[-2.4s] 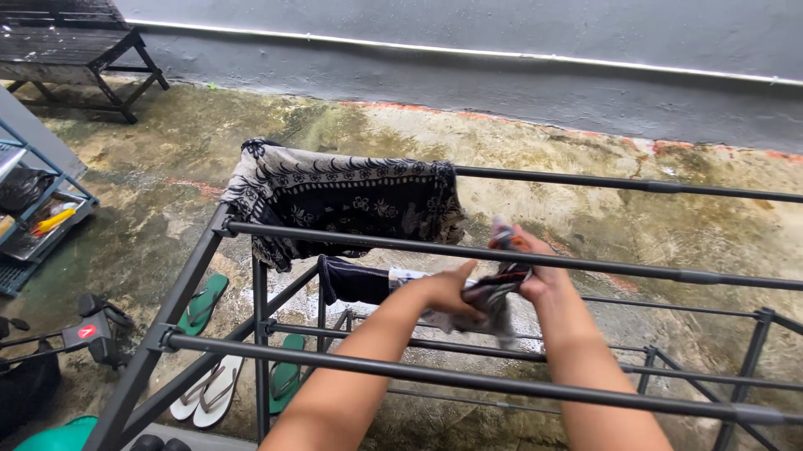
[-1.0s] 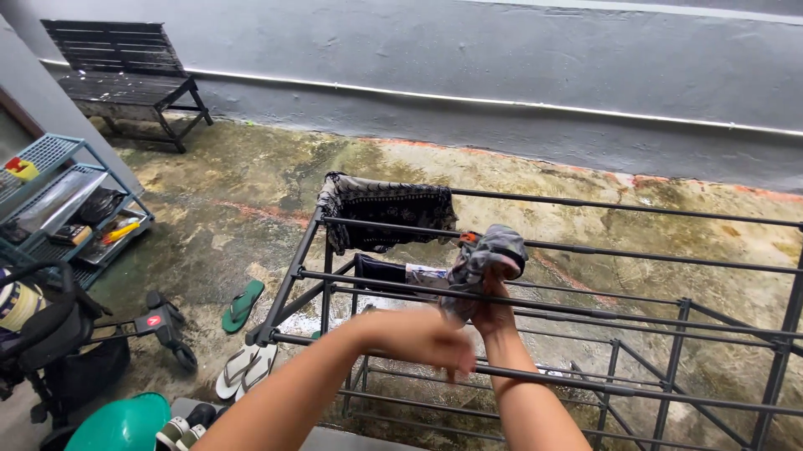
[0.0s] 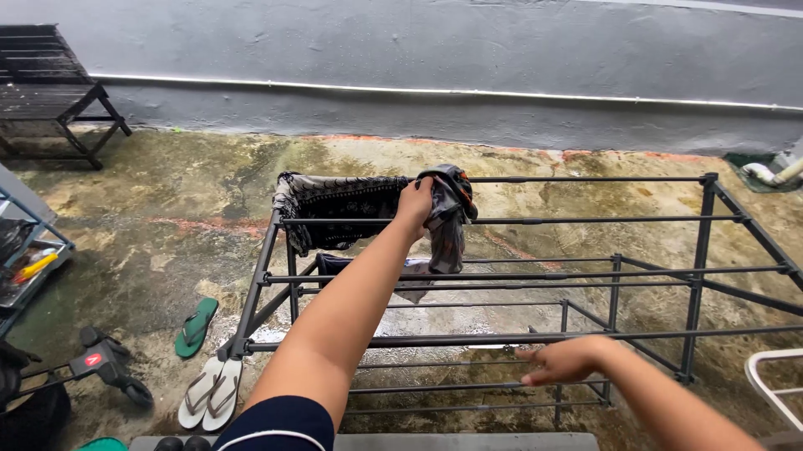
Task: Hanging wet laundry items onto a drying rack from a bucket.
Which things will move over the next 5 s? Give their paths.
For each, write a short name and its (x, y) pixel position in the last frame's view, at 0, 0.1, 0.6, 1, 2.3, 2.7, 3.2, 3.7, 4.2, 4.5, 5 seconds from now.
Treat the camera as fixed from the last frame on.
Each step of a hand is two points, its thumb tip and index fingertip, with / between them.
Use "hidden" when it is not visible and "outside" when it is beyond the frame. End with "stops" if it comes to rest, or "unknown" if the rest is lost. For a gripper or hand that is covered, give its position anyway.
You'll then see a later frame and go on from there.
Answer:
grey patterned T-shirt: (447, 215) (448, 216) (438, 209) (429, 163) (445, 123) (465, 87) (452, 127) (427, 170) (423, 174) (426, 210) (438, 195)
left hand: (428, 176)/(435, 183) (432, 177)/(438, 184) (408, 163)/(411, 168) (380, 79)/(377, 75) outside outside (356, 57)/(347, 66) (354, 116)/(349, 113) (362, 121)/(348, 113) (396, 202)/(396, 176) (384, 187)/(406, 170)
right hand: (523, 382)/(518, 349) (521, 358)/(528, 366) (463, 200)/(462, 194) (477, 147)/(479, 133) (560, 91)/(547, 68) (602, 18)/(601, 19) (579, 67)/(576, 67) (522, 127)/(517, 129) (476, 142)/(487, 114) (469, 201)/(463, 183) (491, 186)/(481, 170)

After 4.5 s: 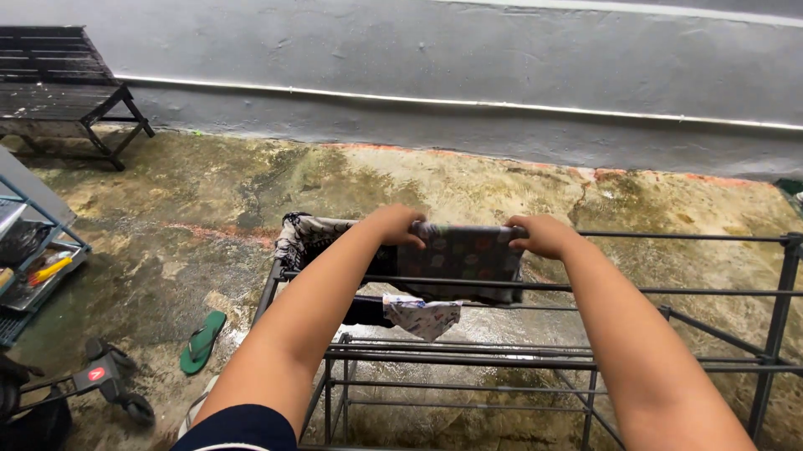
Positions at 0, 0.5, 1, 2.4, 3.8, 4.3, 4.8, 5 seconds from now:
grey patterned T-shirt: (460, 258) (475, 242) (476, 257) stops
left hand: (426, 247)/(427, 215) (412, 229)/(439, 210) (512, 241)/(519, 202) outside outside outside outside outside
right hand: (511, 251)/(504, 227) (539, 234)/(527, 214) (566, 278)/(581, 248) outside outside outside outside outside

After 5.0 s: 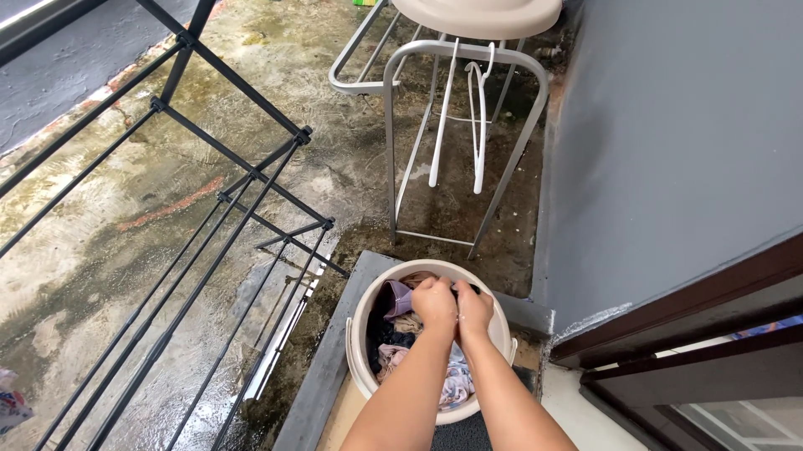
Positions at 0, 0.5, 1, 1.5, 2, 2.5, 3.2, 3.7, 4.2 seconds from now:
black shorts with white trim: (457, 296) (449, 305) (459, 307) (550, 180) (592, 72) outside outside outside hidden
left hand: (445, 279)/(445, 293) (437, 288)/(440, 293) (435, 284)/(434, 281) (462, 195)/(421, 159) (387, 211)/(375, 190) unknown
right hand: (460, 282)/(457, 290) (452, 288)/(457, 297) (484, 259)/(481, 271) (587, 60)/(556, 48) outside outside unknown

